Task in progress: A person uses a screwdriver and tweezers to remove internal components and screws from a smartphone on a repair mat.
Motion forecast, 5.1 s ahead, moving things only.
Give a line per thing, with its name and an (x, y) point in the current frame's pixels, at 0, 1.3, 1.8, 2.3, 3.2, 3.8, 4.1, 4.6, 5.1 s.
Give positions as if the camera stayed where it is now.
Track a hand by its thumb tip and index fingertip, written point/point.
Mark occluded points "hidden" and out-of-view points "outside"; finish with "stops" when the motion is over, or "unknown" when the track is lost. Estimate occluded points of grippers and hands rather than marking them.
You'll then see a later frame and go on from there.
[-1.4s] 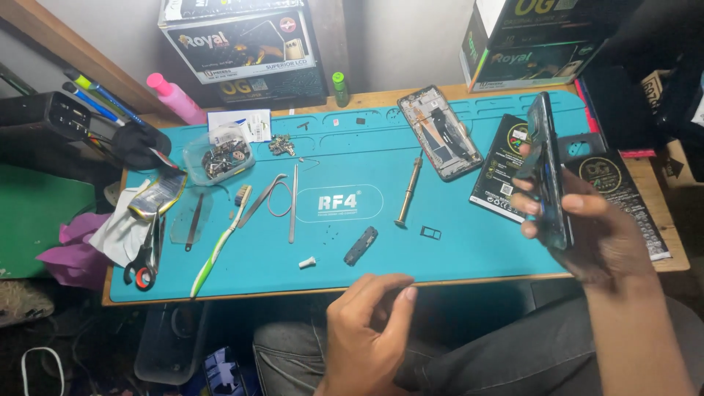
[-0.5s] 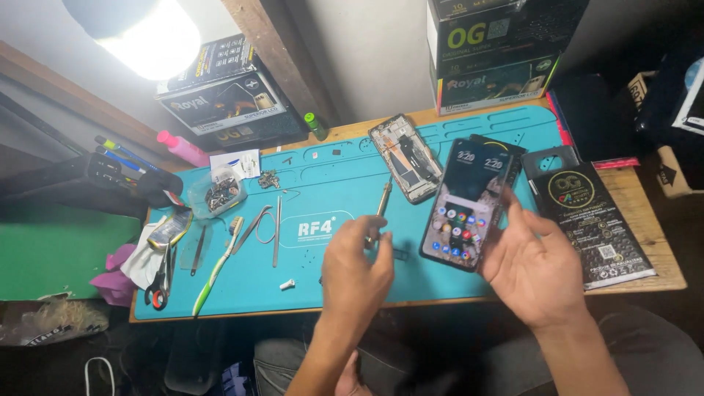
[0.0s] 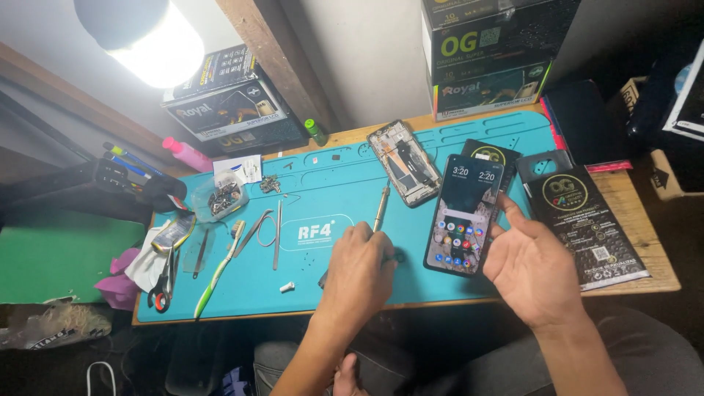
black smartphone: (464, 216) (473, 227) (469, 230) (468, 233) (457, 223) (443, 221) (445, 220) (499, 211) (534, 193)
small black SIM tray: (398, 256) (445, 208) (445, 209) hidden hidden hidden hidden hidden hidden
black OG screen protector pack: (492, 161) (492, 161) (492, 161) (492, 161) (492, 161) (492, 161) (492, 161) (492, 161) (496, 196)
left hand: (390, 262)/(389, 259) (436, 209)/(440, 207) (436, 209)/(439, 205) (447, 220)/(442, 203) (414, 274)/(385, 233) (471, 240)/(411, 187) (477, 237)/(414, 185) (352, 256)/(331, 228) (488, 296)/(478, 248)
right hand: (512, 222)/(482, 188) (440, 254)/(495, 178) (440, 254)/(498, 176) (444, 261)/(483, 177) (497, 225)/(462, 197) (501, 239)/(469, 221) (500, 238)/(470, 217) (534, 224)/(504, 183) (507, 215)/(559, 169)

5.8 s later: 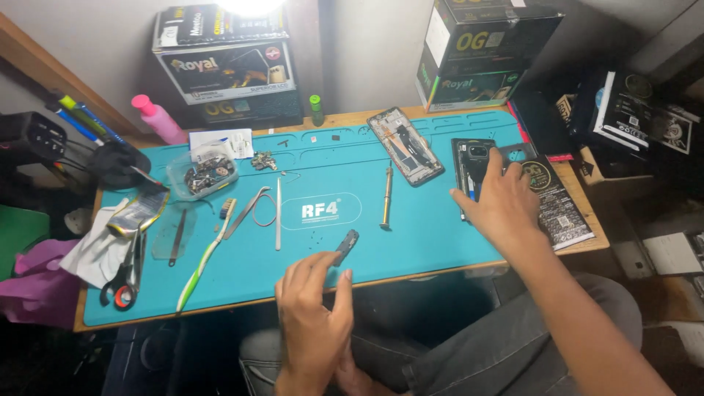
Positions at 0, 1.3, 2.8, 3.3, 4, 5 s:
phone frame with flex cables: (405, 146) (410, 144) (427, 184) (412, 195) (406, 208) (408, 204)
black speaker module: (345, 246) (345, 246) (366, 232) (383, 207) (389, 208) (382, 198)
left hand: (347, 280)/(341, 257) (265, 294)/(261, 277) (368, 245)/(362, 224) (407, 202)/(403, 198) (418, 203)/(416, 205) (411, 195)/(409, 199)
right hand: (455, 190)/(497, 150) (407, 171)/(434, 147) (449, 219)/(434, 166) (437, 231)/(419, 180) (444, 244)/(420, 195) (447, 239)/(416, 190)

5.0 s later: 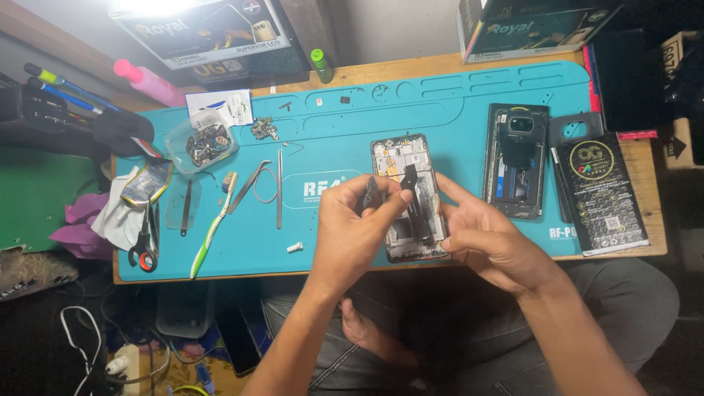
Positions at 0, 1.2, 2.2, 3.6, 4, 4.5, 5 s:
phone frame with flex cables: (409, 198) (404, 201) (406, 200) (411, 191) (412, 189) (410, 187) (414, 180)
black speaker module: (372, 197) (374, 206) (378, 207) (397, 232) (412, 244) (420, 242) (411, 237)
left hand: (408, 196)/(405, 202) (408, 207)/(408, 210) (408, 207)/(408, 212) (382, 240)/(398, 220) (396, 256)/(406, 235) (406, 261)/(420, 247) (396, 252)/(401, 224)
right hand: (447, 247)/(427, 173) (427, 246)/(418, 175) (422, 252)/(415, 167) (432, 248)/(422, 166) (450, 247)/(424, 165) (448, 249)/(423, 162) (440, 248)/(426, 156)

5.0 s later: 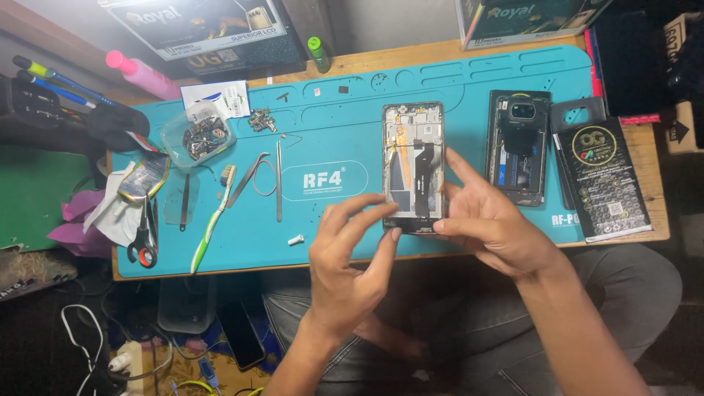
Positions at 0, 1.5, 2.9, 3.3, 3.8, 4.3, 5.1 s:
phone frame with flex cables: (414, 168) (431, 150) (442, 166) (444, 168) (417, 156) (428, 151) (428, 151)
black speaker module: (411, 225) (413, 209) (431, 223) (436, 227) (411, 209) (420, 202) (420, 202)
metal precision screwdriver: hidden hidden (300, 211) (301, 224) (366, 191) (394, 186) (399, 182)
left hand: (396, 241)/(401, 213) (390, 204)/(394, 204) (292, 228)/(293, 210) (289, 241)/(291, 225) (356, 212)/(365, 197) (385, 203)/(394, 190) (390, 202)/(397, 187)
right hand: (441, 237)/(425, 143) (435, 223)/(448, 127) (465, 208)/(454, 148) (464, 205)/(457, 143) (413, 187)/(416, 141) (415, 181)/(413, 169) (421, 175)/(413, 169)

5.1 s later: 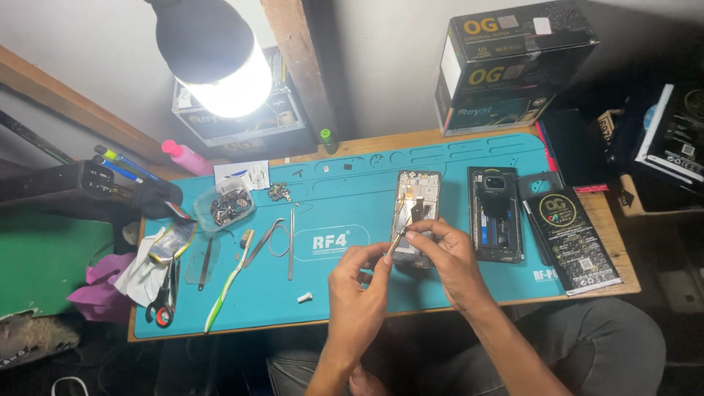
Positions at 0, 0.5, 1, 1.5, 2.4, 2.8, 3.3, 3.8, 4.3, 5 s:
phone frame with flex cables: (416, 217) (416, 217) (416, 217) (416, 217) (416, 217) (416, 217) (430, 200) (423, 204) (424, 202) (427, 198)
black speaker module: (412, 260) (412, 260) (412, 260) (412, 260) (412, 260) (412, 260) (418, 246) (413, 250) (417, 247) (419, 244)
metal precision screwdriver: (395, 244) (397, 244) (396, 250) (394, 257) (393, 259) (391, 258) (389, 269) (388, 270) hidden hidden
left hand: (388, 260)/(394, 249) (394, 260)/(398, 250) (390, 266)/(396, 256) (386, 272)/(392, 259) (386, 273)/(393, 257) (384, 273)/(390, 259) (384, 280)/(386, 268) (390, 273)/(388, 256) (391, 268)/(394, 249) (397, 256)/(394, 252)
right hand: (413, 239)/(406, 234) (416, 239)/(407, 234) (425, 233)/(414, 231) (426, 234)/(419, 229) (427, 235)/(420, 231) (424, 238)/(422, 217) (431, 259)/(451, 181) (422, 260)/(449, 182) (419, 256)/(449, 180) (420, 253)/(451, 178)

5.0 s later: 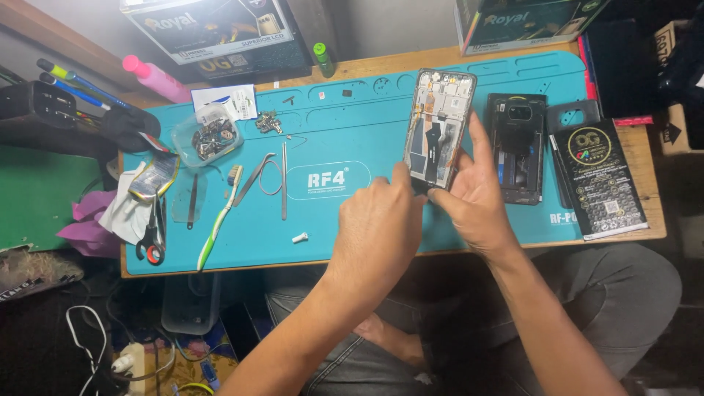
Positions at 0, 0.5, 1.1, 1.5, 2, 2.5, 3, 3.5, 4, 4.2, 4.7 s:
phone frame with flex cables: (439, 133) (437, 150) (414, 156) (414, 156) (414, 156) (430, 142) (431, 137) stops
black speaker module: (427, 187) (423, 202) (401, 208) (401, 208) (401, 208) (410, 196) (410, 192) stops
metal precision screwdriver: hidden (385, 190) (385, 190) (386, 190) (386, 201) (380, 214) (399, 222) (402, 220) hidden hidden hidden
left hand: (400, 200)/(397, 195) (374, 193)/(388, 197) (375, 194)/(382, 189) (375, 197)/(381, 192) (375, 213)/(378, 202) (377, 219)/(380, 210) (396, 226)/(399, 219) (396, 225)/(400, 217) (405, 215)/(402, 221) (414, 220)/(398, 211) (415, 212)/(400, 216)
right hand: (426, 197)/(471, 108) (424, 186)/(429, 149) (408, 188)/(408, 185) (408, 180)/(406, 176) (424, 182)/(415, 176) (433, 178)/(465, 111) (438, 175)/(457, 118) (434, 177)/(453, 119) (428, 176)/(448, 118) (429, 175)/(452, 117) (430, 172)/(454, 113)

